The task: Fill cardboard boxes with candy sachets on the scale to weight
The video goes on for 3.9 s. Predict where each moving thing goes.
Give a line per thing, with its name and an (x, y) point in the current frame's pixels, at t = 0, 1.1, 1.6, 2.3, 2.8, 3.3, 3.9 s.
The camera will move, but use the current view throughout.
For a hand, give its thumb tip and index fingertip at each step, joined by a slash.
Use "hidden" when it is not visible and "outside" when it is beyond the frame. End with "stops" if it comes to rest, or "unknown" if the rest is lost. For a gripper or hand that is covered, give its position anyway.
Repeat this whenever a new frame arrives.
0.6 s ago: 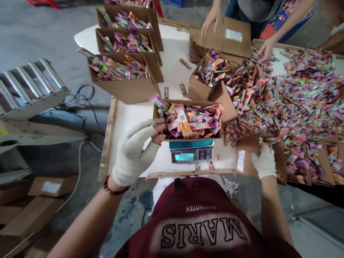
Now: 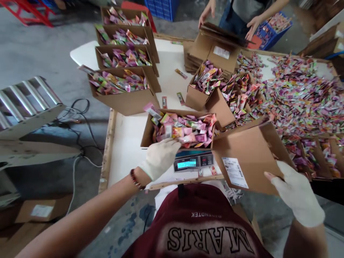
cardboard box of candy sachets: (180, 129) (120, 115) (125, 112) stops
cardboard box of candy sachets: (255, 158) (197, 129) stops
handful of candy sachets: hidden hidden (199, 127) (261, 130) hidden hidden hidden
handful of candy sachets: hidden hidden hidden hidden (186, 126) (243, 111) hidden
left hand: (177, 149)/(179, 148) (128, 130)/(129, 133) (140, 135)/(136, 127) (167, 181)/(159, 176) (168, 181)/(157, 176) (170, 180)/(161, 175) (170, 182)/(161, 177)
right hand: (268, 173)/(267, 166) (229, 151)/(224, 143) (193, 141)/(192, 122) (263, 138)/(268, 122) (195, 129)/(188, 126) (251, 127)/(247, 118) (237, 138)/(232, 128)

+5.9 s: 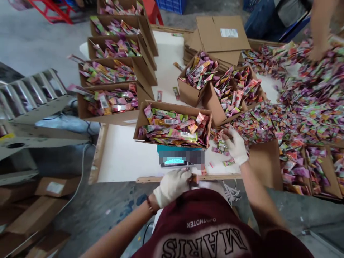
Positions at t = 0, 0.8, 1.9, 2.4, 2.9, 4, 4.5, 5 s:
cardboard box of candy sachets: (285, 166) (285, 166) (285, 166) (285, 166) (285, 166) hidden (200, 125) (165, 136)
pink candy sachet: hidden (244, 141) (221, 135) hidden hidden hidden hidden hidden
left hand: (185, 179)/(188, 177) (138, 159)/(139, 152) (149, 157)/(151, 152) (143, 162)/(145, 156) (152, 149)/(154, 144) unknown
right hand: (222, 136)/(220, 134) (234, 145)/(235, 141) (227, 145)/(228, 141) unknown

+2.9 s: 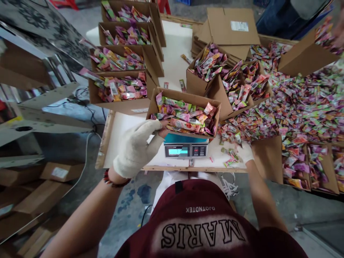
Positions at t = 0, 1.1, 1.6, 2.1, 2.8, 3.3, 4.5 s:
cardboard box of candy sachets: (184, 115) hidden hidden hidden (103, 115) stops
cardboard box of candy sachets: (288, 161) hidden (210, 115) (173, 122) (170, 120) (178, 120) (178, 120)

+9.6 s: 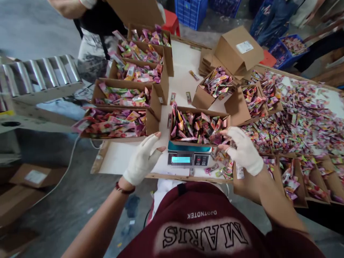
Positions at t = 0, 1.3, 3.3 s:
left hand: (163, 147)/(161, 135) (196, 129)/(196, 126) (155, 152)/(153, 149)
right hand: (219, 146)/(218, 135) (241, 130)/(238, 127) (212, 152)/(212, 147)

